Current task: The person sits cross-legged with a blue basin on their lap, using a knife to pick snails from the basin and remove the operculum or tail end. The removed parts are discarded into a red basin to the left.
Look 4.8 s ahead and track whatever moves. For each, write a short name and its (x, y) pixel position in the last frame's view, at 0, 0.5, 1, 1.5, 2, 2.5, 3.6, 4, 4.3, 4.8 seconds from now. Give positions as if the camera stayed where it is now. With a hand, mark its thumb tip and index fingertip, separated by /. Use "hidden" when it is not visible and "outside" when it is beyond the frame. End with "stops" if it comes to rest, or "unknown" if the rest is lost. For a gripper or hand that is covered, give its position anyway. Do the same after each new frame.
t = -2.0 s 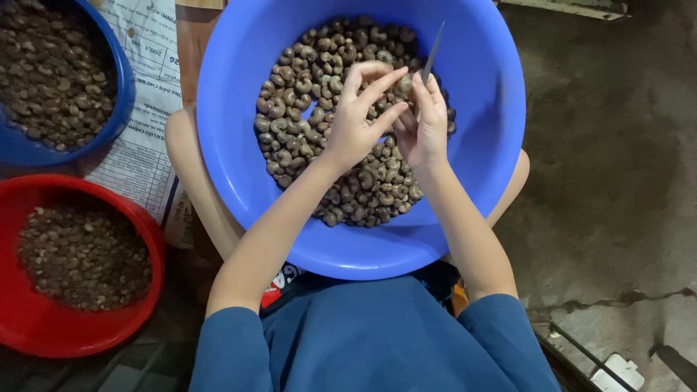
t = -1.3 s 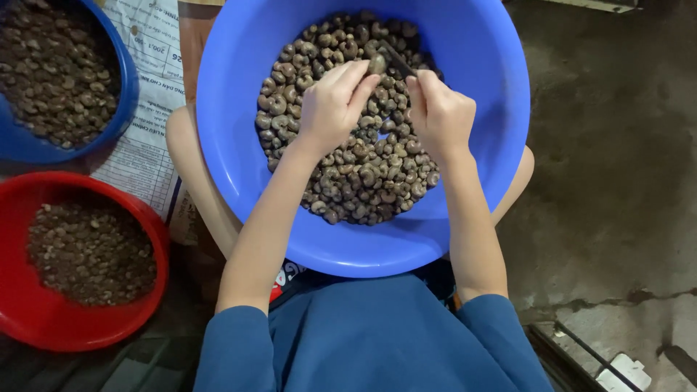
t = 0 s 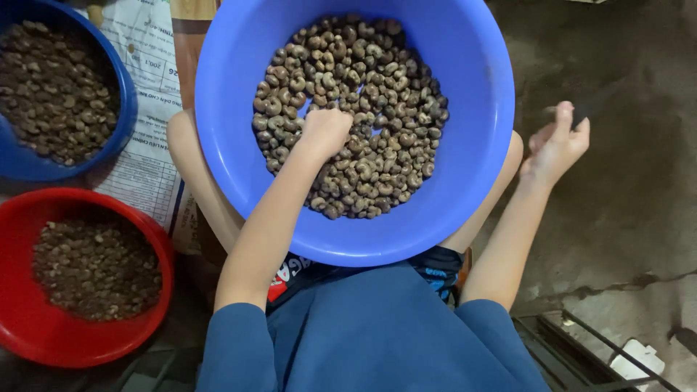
small dark knife: (586, 109) (475, 25) (374, 67) (372, 68) (379, 68) (402, 47) (397, 64) (395, 63) (404, 67) (401, 70)
brown cashew nut: hidden (370, 81) (346, 52) (347, 51) (353, 53) (370, 72) (366, 59) (376, 71) (386, 91) (382, 78)
left hand: (343, 135)/(338, 131) (373, 92)/(366, 75) (346, 57)/(343, 38) (349, 60)/(348, 41) (352, 60)/(350, 42) (370, 79)/(371, 64) (361, 72)/(373, 75) (370, 86)/(366, 69) (377, 99)/(376, 80) (372, 88)/(376, 73)
right hand: (570, 104)/(566, 110) (472, 42)/(464, 48) (384, 82)/(388, 82) (381, 87)/(385, 87) (390, 82)/(398, 85) (405, 70)/(400, 73) (400, 82)/(404, 78) (402, 82)/(402, 85) (388, 92)/(392, 83) (393, 84)/(396, 72)

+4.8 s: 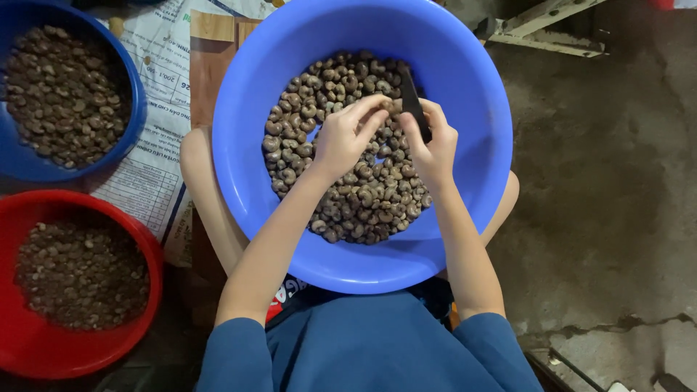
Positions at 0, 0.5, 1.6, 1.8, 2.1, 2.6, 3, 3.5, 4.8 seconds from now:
small dark knife: (411, 100) (391, 105) (413, 94) (404, 108) (399, 115) (438, 100) (533, 145) (569, 119) (398, 100)
brown cashew nut: (393, 107) (368, 89) (391, 104) (383, 99) (383, 103) (425, 105) (526, 140) hidden hidden
left hand: (384, 115)/(388, 102) (361, 92)/(366, 79) (387, 113)/(393, 102) (379, 105)/(390, 107) (379, 110)/(391, 116) (398, 133)/(399, 118) (385, 177)/(378, 172) (378, 192)/(377, 186) (376, 104)/(377, 93)
right hand: (403, 112)/(406, 102) (401, 117)/(405, 108) (406, 114)/(404, 111) (412, 115)/(408, 109) (409, 122)/(410, 116) (426, 115)/(427, 103) (508, 136)/(518, 144) (539, 108)/(553, 114) (405, 109)/(402, 108)

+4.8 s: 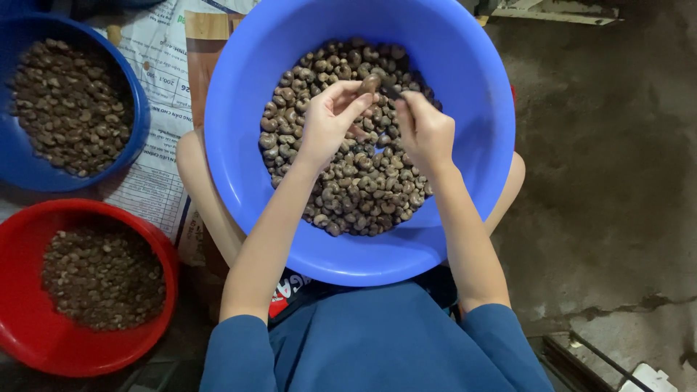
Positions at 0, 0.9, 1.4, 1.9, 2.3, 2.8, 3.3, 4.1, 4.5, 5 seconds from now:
small dark knife: (391, 90) (391, 94) (400, 89) (417, 88) (389, 93) (400, 88) (404, 86) (387, 97) (385, 98) (412, 81)
brown cashew nut: (370, 84) (367, 86) (380, 100) (387, 106) (358, 87) (352, 84) (381, 108) (368, 98) (366, 91) (383, 102)
left hand: (369, 97)/(370, 85) (363, 91)/(371, 99) (379, 116)/(377, 104) (385, 116)/(385, 100) (358, 99)/(353, 75) (352, 94)/(348, 71) (381, 116)/(380, 98) (367, 109)/(360, 90) (366, 98)/(375, 104) (378, 116)/(372, 100)
right hand: (398, 100)/(397, 99) (398, 103)/(397, 104) (405, 102)/(402, 108) (393, 109)/(402, 98) (405, 105)/(405, 99) (409, 105)/(410, 95) (394, 110)/(395, 98) (396, 109)/(401, 110) (395, 110)/(401, 107) (412, 100)/(408, 108)

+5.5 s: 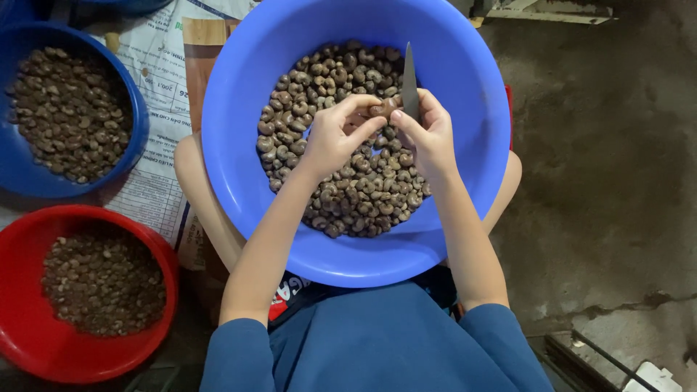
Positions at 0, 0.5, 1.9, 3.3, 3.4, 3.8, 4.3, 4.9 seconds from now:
small dark knife: (409, 83) (390, 99) (529, 53) (422, 82) (428, 77) (417, 83) (385, 103) (388, 104)
brown cashew nut: (386, 108) (367, 99) hidden hidden hidden hidden hidden hidden
brown cashew nut: hidden hidden hidden (380, 106) (388, 106) (385, 103) (358, 95) (359, 90)
left hand: (382, 120)/(381, 107) (370, 112)/(365, 98) (411, 222)/(419, 196) (381, 114)/(369, 114) (390, 115)/(385, 110) (378, 112)/(378, 98) (359, 101)/(356, 84) (358, 97)/(356, 82)
right hand: (395, 112)/(400, 100) (396, 110)/(396, 107) (505, 64)/(507, 78) (413, 95)/(421, 89) (418, 88)/(424, 87) (392, 104)/(402, 103) (399, 113)/(406, 120) (397, 112)/(406, 126)

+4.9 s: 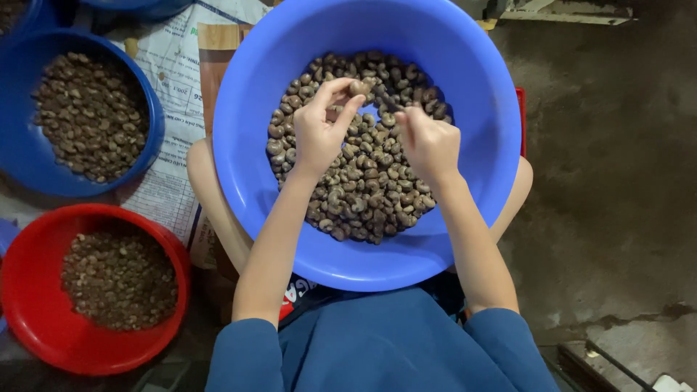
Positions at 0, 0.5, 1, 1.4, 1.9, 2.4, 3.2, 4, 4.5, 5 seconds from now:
small dark knife: (390, 103) (389, 101) (409, 90) (400, 93) (399, 93) (408, 94) (395, 104) (406, 104) (398, 113) (403, 91)
brown cashew nut: (359, 89) (367, 92) (388, 109) (376, 101) (372, 96) (394, 127) (368, 96) (384, 120) (374, 102) (379, 105)
left hand: (358, 97)/(356, 81) (367, 100)/(364, 86) (389, 121)/(395, 105) (378, 112)/(373, 96) (372, 108)/(378, 102) (390, 137)/(387, 116) (368, 106)/(367, 86) (384, 128)/(385, 113) (368, 109)/(379, 107) (375, 116)/(377, 107)
right hand: (398, 111)/(408, 125) (400, 114)/(407, 120) (396, 117)/(397, 112) (411, 106)/(414, 107) (410, 108)/(417, 102) (406, 119)/(403, 113) (403, 113)/(406, 111) (392, 125)/(397, 111) (404, 114)/(400, 105) (416, 106)/(418, 94)

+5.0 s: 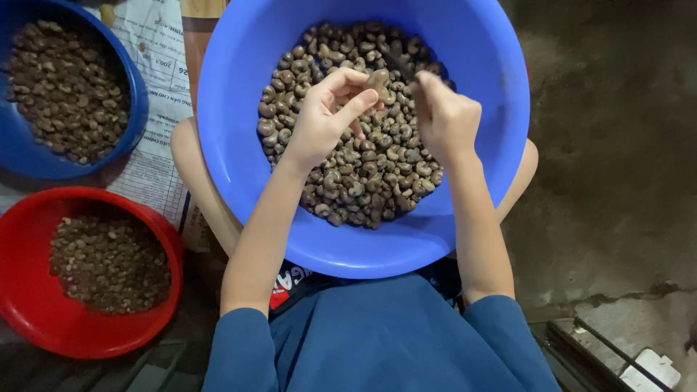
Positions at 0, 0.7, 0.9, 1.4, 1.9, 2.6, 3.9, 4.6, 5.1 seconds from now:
small dark knife: (403, 69) (590, 106) (603, 119) (428, 51) (381, 85) (412, 68) (399, 71) (411, 70) (395, 81)
brown cashew nut: (377, 84) (570, 115) hidden hidden hidden hidden hidden hidden hidden
brown cashew nut: hidden hidden hidden (384, 89) (365, 69) (392, 92) (368, 82) stops
left hand: (372, 96)/(375, 86) (372, 113)/(376, 117) (361, 147)/(362, 144) (383, 100)/(381, 80) (362, 80)/(354, 68) (385, 106)/(385, 99) (365, 91)/(363, 73) (380, 103)/(374, 98) (373, 99)/(366, 97)
right hand: (416, 85)/(419, 71) (557, 101)/(572, 107) (580, 111)/(581, 120) (429, 72)/(423, 77) (393, 97)/(395, 91) (399, 96)/(402, 83) (410, 89)/(402, 92) (403, 92)/(401, 91) (403, 91)/(398, 92)

